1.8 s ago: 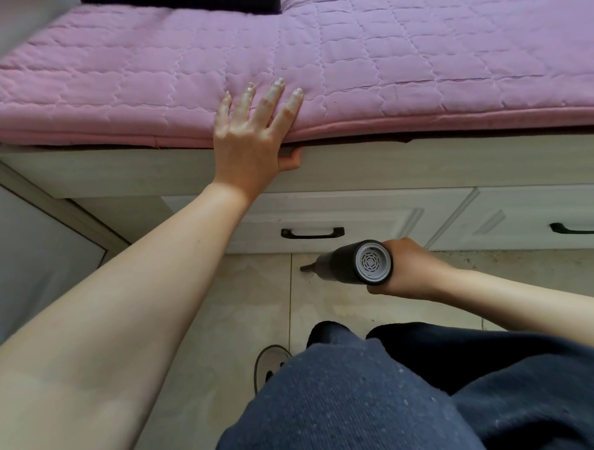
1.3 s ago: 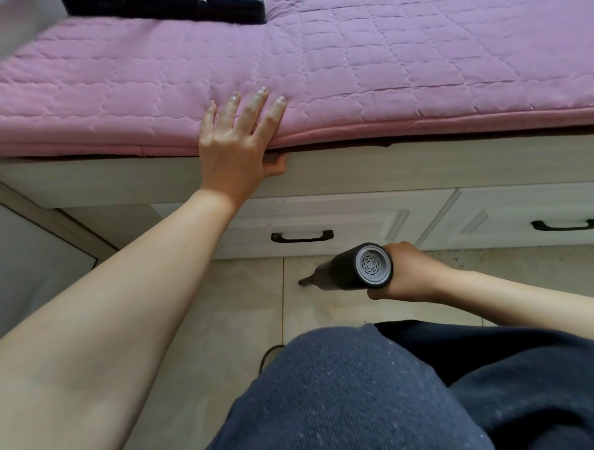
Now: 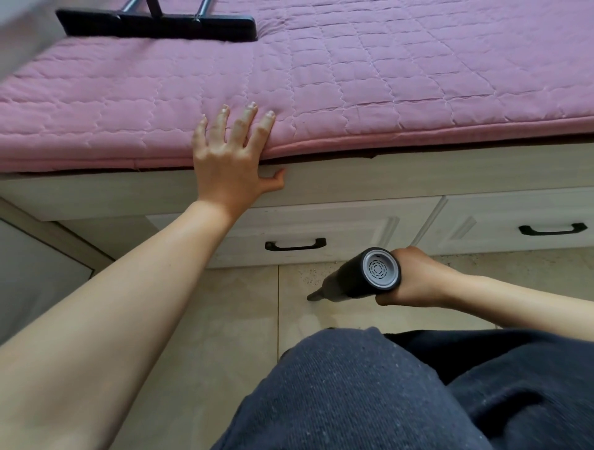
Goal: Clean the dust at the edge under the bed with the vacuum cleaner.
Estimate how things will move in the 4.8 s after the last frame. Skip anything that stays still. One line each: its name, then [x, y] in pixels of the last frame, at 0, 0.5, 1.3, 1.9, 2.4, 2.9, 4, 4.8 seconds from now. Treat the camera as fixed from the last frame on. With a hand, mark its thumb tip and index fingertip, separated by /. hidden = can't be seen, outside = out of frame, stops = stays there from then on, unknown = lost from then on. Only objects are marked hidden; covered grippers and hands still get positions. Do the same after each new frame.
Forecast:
black handheld vacuum cleaner: [360, 276] [351, 268] [345, 261] [357, 256] [362, 247] [371, 246] [380, 259] [386, 272]
left hand: [278, 166]/[262, 111] [311, 160]/[303, 99] [318, 162]/[308, 104] [324, 154]/[307, 103] [308, 149]/[296, 104] [319, 151]/[306, 105] [319, 151]/[303, 105] [314, 155]/[304, 105]
right hand: [380, 297]/[388, 285] [367, 290]/[367, 273] [353, 281]/[349, 258] [367, 274]/[364, 256] [377, 266]/[379, 255] [387, 266]/[384, 253] [397, 278]/[402, 267] [409, 290]/[417, 278]

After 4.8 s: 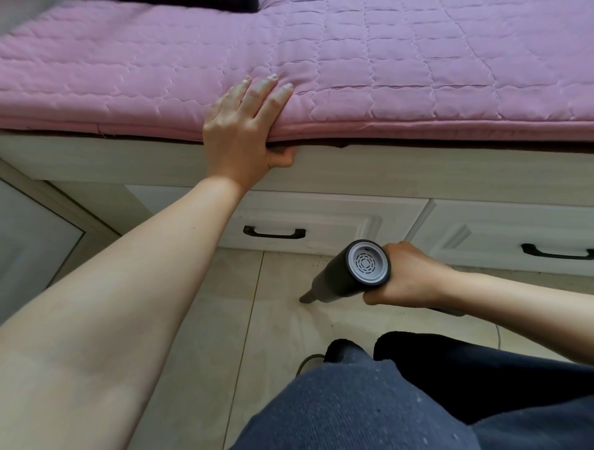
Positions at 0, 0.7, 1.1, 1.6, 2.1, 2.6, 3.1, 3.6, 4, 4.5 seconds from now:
black handheld vacuum cleaner: [349, 272] [361, 278] [359, 264] [350, 263] [341, 256] [350, 257] [375, 258] [378, 261] [380, 261] [390, 258]
left hand: [290, 139]/[279, 83] [301, 145]/[284, 81] [316, 146]/[302, 79] [317, 143]/[300, 82] [316, 143]/[300, 81] [318, 142]/[300, 83] [316, 142]/[300, 83] [314, 144]/[300, 83] [313, 143]/[297, 84] [326, 136]/[299, 79]
right hand: [369, 295]/[379, 284] [384, 301]/[393, 288] [379, 288]/[384, 277] [362, 284]/[360, 266] [355, 280]/[352, 262] [365, 281]/[366, 266] [390, 284]/[389, 266] [392, 286]/[394, 271] [397, 287]/[397, 272] [404, 281]/[404, 264]

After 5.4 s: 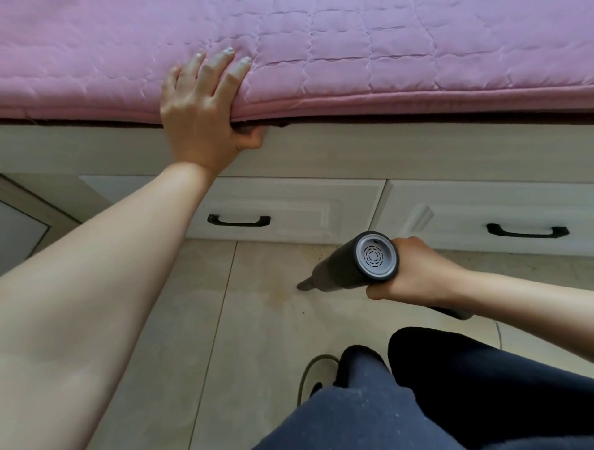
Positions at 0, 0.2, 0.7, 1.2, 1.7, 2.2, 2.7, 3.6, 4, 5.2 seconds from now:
black handheld vacuum cleaner: [355, 264] [351, 266] [353, 282] [381, 280] [377, 253] [367, 249] [353, 249] [372, 246] [377, 244] [388, 261]
left hand: [266, 114]/[236, 56] [264, 115]/[236, 58] [269, 124]/[254, 53] [348, 124]/[347, 48] [349, 116]/[344, 53] [349, 115]/[343, 51] [348, 116]/[343, 52] [349, 117]/[343, 52] [347, 119]/[343, 52] [348, 126]/[345, 57]
right hand: [370, 291]/[385, 278] [370, 291]/[385, 278] [378, 304]/[382, 289] [405, 305]/[409, 291] [397, 277]/[403, 266] [383, 272]/[386, 260] [367, 272]/[368, 255] [386, 271]/[386, 253] [393, 269]/[394, 254] [411, 287]/[419, 275]

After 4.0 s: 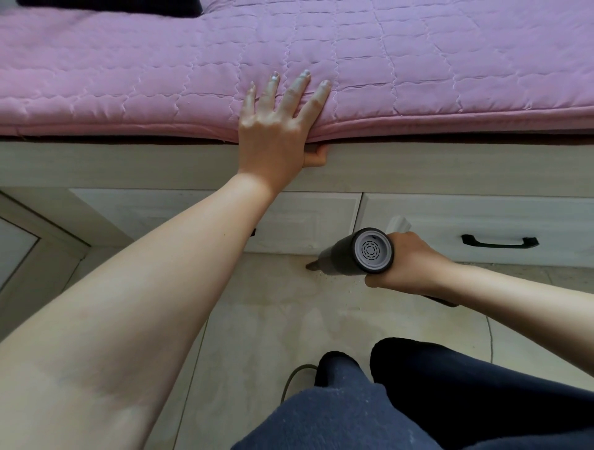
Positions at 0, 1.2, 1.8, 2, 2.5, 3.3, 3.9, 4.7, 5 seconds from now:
black handheld vacuum cleaner: [353, 254] [362, 271] [376, 297] [383, 301] [388, 277] [385, 271] [376, 273] [394, 259] [399, 254]
left hand: [321, 138]/[315, 77] [322, 144]/[318, 82] [321, 145]/[318, 82] [323, 143]/[318, 80] [371, 152]/[383, 77] [378, 137]/[381, 79] stops
right hand: [367, 278]/[369, 264] [382, 295]/[390, 284] [403, 321]/[406, 310] [414, 324]/[413, 316] [416, 293]/[421, 283] [405, 291]/[398, 272] [387, 291]/[387, 271] [410, 282]/[407, 266] [417, 277]/[417, 263]

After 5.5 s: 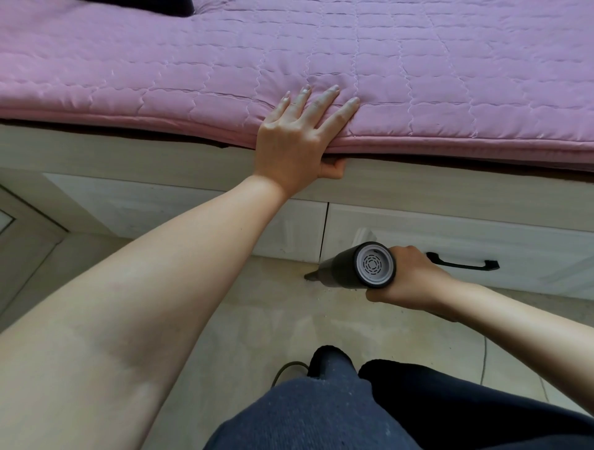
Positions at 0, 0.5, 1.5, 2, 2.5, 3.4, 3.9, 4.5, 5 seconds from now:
black handheld vacuum cleaner: [354, 267] [346, 261] [364, 273] [373, 285] [379, 283] [364, 271] [356, 275] [366, 277] [380, 276]
right hand: [369, 293]/[370, 278] [360, 287]/[363, 272] [384, 298]/[393, 287] [396, 309]/[408, 298] [398, 309]/[405, 299] [380, 295]/[389, 285] [366, 298]/[367, 280] [376, 301]/[376, 281] [394, 300]/[395, 287]

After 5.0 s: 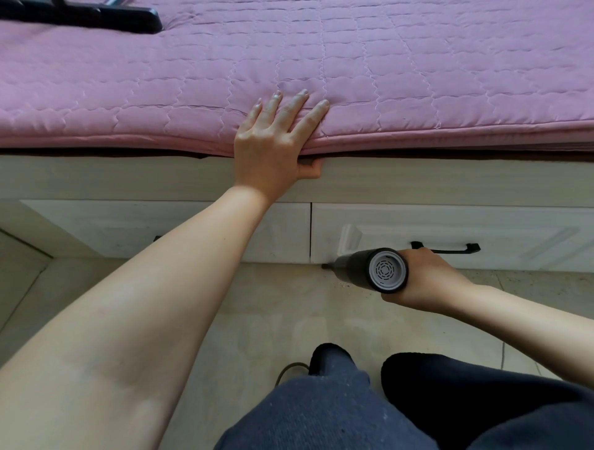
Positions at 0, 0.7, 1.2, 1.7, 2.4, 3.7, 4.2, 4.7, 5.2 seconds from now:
black handheld vacuum cleaner: [367, 269] [371, 269] [373, 270] [397, 269] [424, 285] [435, 284] [424, 277] [421, 285] [411, 277]
left hand: [317, 150]/[315, 99] [318, 150]/[316, 99] [320, 153]/[316, 95] [393, 162]/[405, 98] [429, 142]/[445, 108] [399, 156]/[406, 96] stops
right hand: [382, 291]/[382, 278] [391, 293]/[394, 284] [395, 293]/[401, 284] [418, 292]/[418, 278] [450, 307]/[449, 294] [456, 305]/[464, 296] [441, 302]/[435, 280] [432, 309]/[431, 286] [424, 299]/[419, 277]

